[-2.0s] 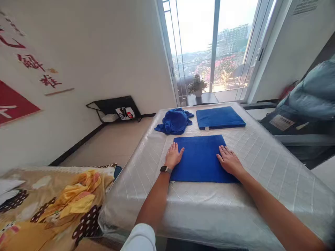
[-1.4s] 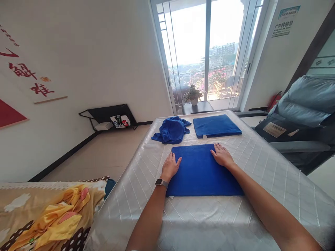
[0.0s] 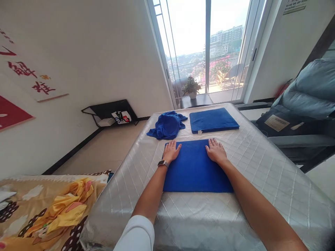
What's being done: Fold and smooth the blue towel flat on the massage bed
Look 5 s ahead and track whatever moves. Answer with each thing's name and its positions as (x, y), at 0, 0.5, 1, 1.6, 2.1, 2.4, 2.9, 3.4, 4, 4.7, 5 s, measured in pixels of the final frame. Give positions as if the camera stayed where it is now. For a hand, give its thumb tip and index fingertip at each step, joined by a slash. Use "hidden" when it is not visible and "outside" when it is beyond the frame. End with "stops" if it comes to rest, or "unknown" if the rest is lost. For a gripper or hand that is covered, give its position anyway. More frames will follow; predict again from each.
left hand: (181, 145)/(176, 141) (178, 145)/(172, 141) (211, 148)/(210, 147) (178, 148)/(173, 144) (177, 148)/(171, 144) (177, 148)/(170, 144) (219, 158)/(217, 149) (176, 163)/(169, 155) (181, 166)/(177, 154) (176, 176)/(171, 164) (173, 183)/(166, 168)
right hand: (207, 146)/(209, 140) (207, 146)/(210, 140) (209, 148)/(209, 140) (207, 146)/(210, 140) (209, 147)/(211, 140) (208, 157)/(211, 148) (210, 160)/(210, 150) (208, 157)/(211, 148) (209, 176)/(213, 164) stops

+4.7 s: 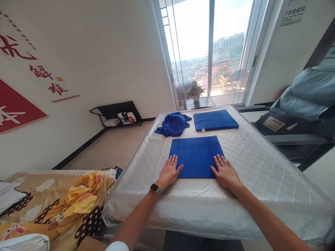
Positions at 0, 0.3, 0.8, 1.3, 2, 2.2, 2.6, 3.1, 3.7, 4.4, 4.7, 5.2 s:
left hand: (183, 166)/(178, 156) (180, 171)/(174, 160) (180, 171)/(174, 160) (220, 157)/(217, 149) (178, 150)/(173, 145) (178, 149)/(174, 145) (178, 149)/(174, 145) (197, 154)/(195, 147) (203, 141)/(198, 137) (185, 142)/(179, 138) stops
right hand: (212, 167)/(215, 157) (212, 167)/(215, 157) (211, 157)/(215, 149) (215, 158)/(215, 149) (212, 157)/(215, 150) (212, 149)/(215, 143) (209, 142)/(213, 137) stops

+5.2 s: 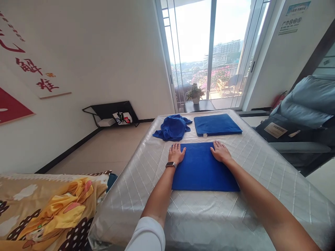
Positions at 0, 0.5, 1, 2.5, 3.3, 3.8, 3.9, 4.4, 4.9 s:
left hand: (185, 148)/(179, 143) (217, 148)/(212, 142) (200, 149)/(195, 144) (219, 160)/(215, 152) (185, 161)/(179, 154) (229, 170)/(224, 160) (230, 170)/(225, 160) (186, 173)/(180, 162) (184, 174)/(176, 163)
right hand: (211, 148)/(214, 142) (213, 149)/(213, 142) (211, 148)/(214, 142) (216, 160)/(216, 151) (217, 170)/(219, 160) (221, 173)/(219, 161) (222, 173)/(219, 162) (217, 171)/(220, 160) (221, 182)/(223, 170)

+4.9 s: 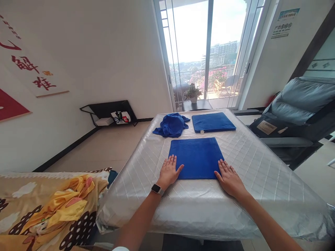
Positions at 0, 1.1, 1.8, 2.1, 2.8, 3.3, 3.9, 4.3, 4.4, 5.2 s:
left hand: (183, 166)/(175, 157) (180, 172)/(173, 162) (178, 174)/(172, 163) (196, 163)/(190, 154) (184, 151)/(177, 147) (182, 152)/(175, 147) (181, 150)/(174, 146) (219, 145)/(217, 140) (218, 144)/(216, 139) (185, 145)/(181, 140)
right hand: (216, 172)/(218, 162) (217, 173)/(218, 163) (211, 157)/(214, 150) (211, 157)/(215, 149) (212, 157)/(215, 150) (208, 145)/(211, 140) (208, 144)/(210, 139) (211, 148)/(210, 140) (211, 147)/(211, 140) (208, 144)/(211, 139)

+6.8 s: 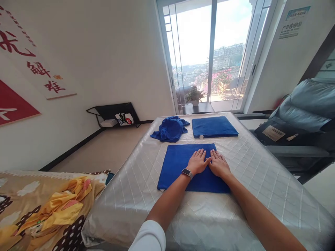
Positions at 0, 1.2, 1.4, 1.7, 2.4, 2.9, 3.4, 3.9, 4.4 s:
left hand: (210, 159)/(206, 152) (182, 160)/(177, 153) (212, 170)/(207, 159) (211, 168)/(206, 159) (179, 173)/(174, 162) (188, 175)/(186, 165) (204, 184)/(201, 170) (175, 186)/(173, 172) (175, 187)/(173, 172)
right hand: (208, 160)/(211, 152) (208, 168)/(213, 159) (210, 170)/(213, 160) (210, 170)/(213, 160) (210, 175)/(214, 164) (210, 183)/(213, 171) (211, 183)/(213, 171) (211, 183)/(213, 171) (209, 165)/(213, 157)

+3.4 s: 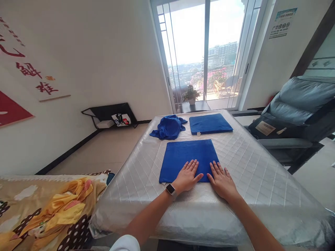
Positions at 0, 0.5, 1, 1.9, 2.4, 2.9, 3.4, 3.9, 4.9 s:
left hand: (202, 175)/(199, 163) (176, 179)/(174, 167) (176, 179)/(173, 166) (198, 159)/(195, 151) (179, 154)/(173, 149) (178, 154)/(173, 149) (188, 154)/(186, 148) (198, 146)/(194, 142) (175, 145)/(170, 141)
right hand: (208, 175)/(210, 164) (209, 175)/(210, 164) (206, 159)/(210, 151) (208, 160)/(209, 152) (208, 158)/(209, 151) (205, 148)/(208, 143) (205, 148)/(208, 143) (205, 148)/(208, 143) (202, 144)/(206, 139)

